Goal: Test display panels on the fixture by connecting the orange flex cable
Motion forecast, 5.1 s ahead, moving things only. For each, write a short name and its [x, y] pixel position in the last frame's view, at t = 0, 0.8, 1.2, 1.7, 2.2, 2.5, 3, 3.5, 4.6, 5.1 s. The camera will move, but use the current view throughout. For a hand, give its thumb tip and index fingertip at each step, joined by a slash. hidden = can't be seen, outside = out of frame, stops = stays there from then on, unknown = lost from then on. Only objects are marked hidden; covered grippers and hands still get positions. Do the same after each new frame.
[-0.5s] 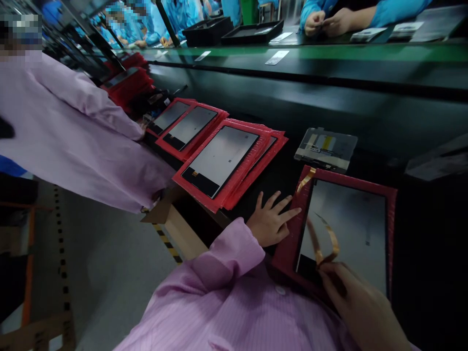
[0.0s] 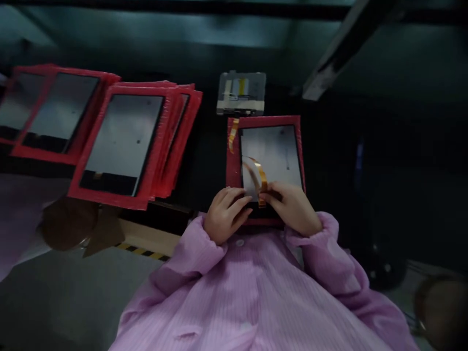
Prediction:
orange flex cable: [253, 163] [248, 166] [249, 165] [248, 164] [221, 168] [225, 175] stops
blue marker pen: [359, 161] [359, 161] [359, 161] [359, 161] [359, 161] [366, 166] [301, 237] [308, 206] [305, 225] [325, 241]
left hand: [248, 208]/[251, 198] [259, 207]/[258, 209] [259, 206]/[259, 209] [260, 206]/[259, 198] [226, 213]/[222, 218] [202, 222]/[196, 221] [277, 254]/[266, 270] [273, 244]/[270, 251] [270, 237]/[278, 240] [293, 255]/[293, 227]
right hand: [261, 194]/[259, 197] [263, 194]/[260, 197] [264, 194]/[261, 198] [263, 192]/[259, 195] [327, 169]/[340, 158] [363, 172]/[364, 169] [293, 228]/[293, 241] [277, 191]/[282, 202] [277, 222]/[284, 233] [293, 236]/[270, 218]

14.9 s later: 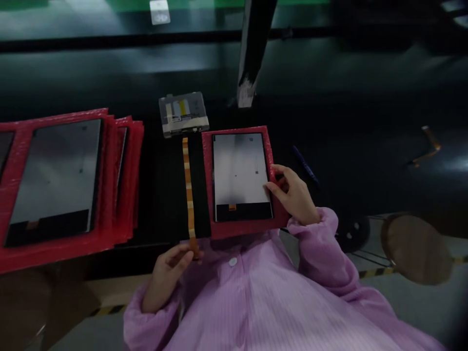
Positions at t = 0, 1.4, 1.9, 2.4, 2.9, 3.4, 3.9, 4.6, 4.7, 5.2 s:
silver-backed display panel: [241, 176] [232, 180] stops
red bubble-wrap sleeve: [243, 181] [233, 184] stops
blue marker pen: [306, 166] hidden hidden [287, 208] [260, 211] [261, 210] [262, 233] [272, 226] [282, 198] [282, 158]
left hand: [195, 252]/[197, 249] [231, 249]/[224, 224] [245, 243]/[242, 237] [193, 242]/[202, 251] [232, 254]/[234, 258] [232, 252]/[235, 257] [227, 255]/[235, 253] [196, 271]/[203, 234] [169, 255]/[180, 244] [191, 246]/[194, 249]

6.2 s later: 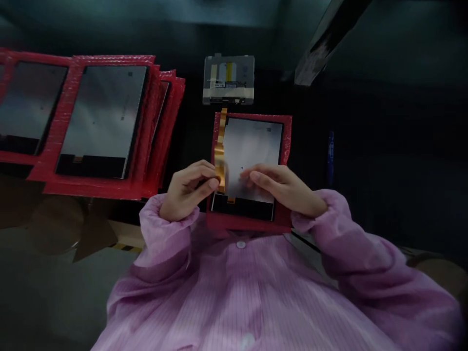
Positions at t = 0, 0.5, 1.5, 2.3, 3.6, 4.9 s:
orange flex cable: [219, 151] [230, 140] [224, 151] [224, 151] [224, 152] [224, 155]
left hand: [218, 183]/[219, 186] [223, 197]/[227, 188] [226, 212]/[230, 206] [226, 212]/[229, 205] [233, 217]/[234, 210] [205, 121]/[207, 104]
right hand: [250, 175]/[244, 179] [234, 181]/[233, 179] [232, 192]/[231, 193] [233, 195]/[231, 196] [235, 195]/[229, 198] [263, 155]/[257, 154]

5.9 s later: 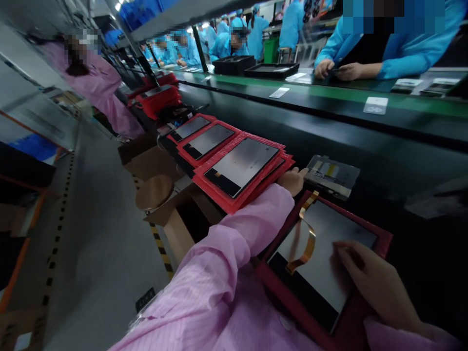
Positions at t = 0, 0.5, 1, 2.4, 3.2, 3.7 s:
silver-backed display panel: [322, 261] [322, 261] [322, 261] [331, 254] [297, 224] hidden
left hand: [300, 176]/[306, 169] [301, 177]/[306, 169] [300, 176]/[309, 167] [275, 252]/[289, 244] [291, 212]/[296, 197] unknown
right hand: [338, 249]/[334, 245] [340, 249]/[333, 245] [342, 251]/[334, 245] [358, 318]/[382, 299] [289, 252]/[304, 226] [307, 258]/[322, 238]

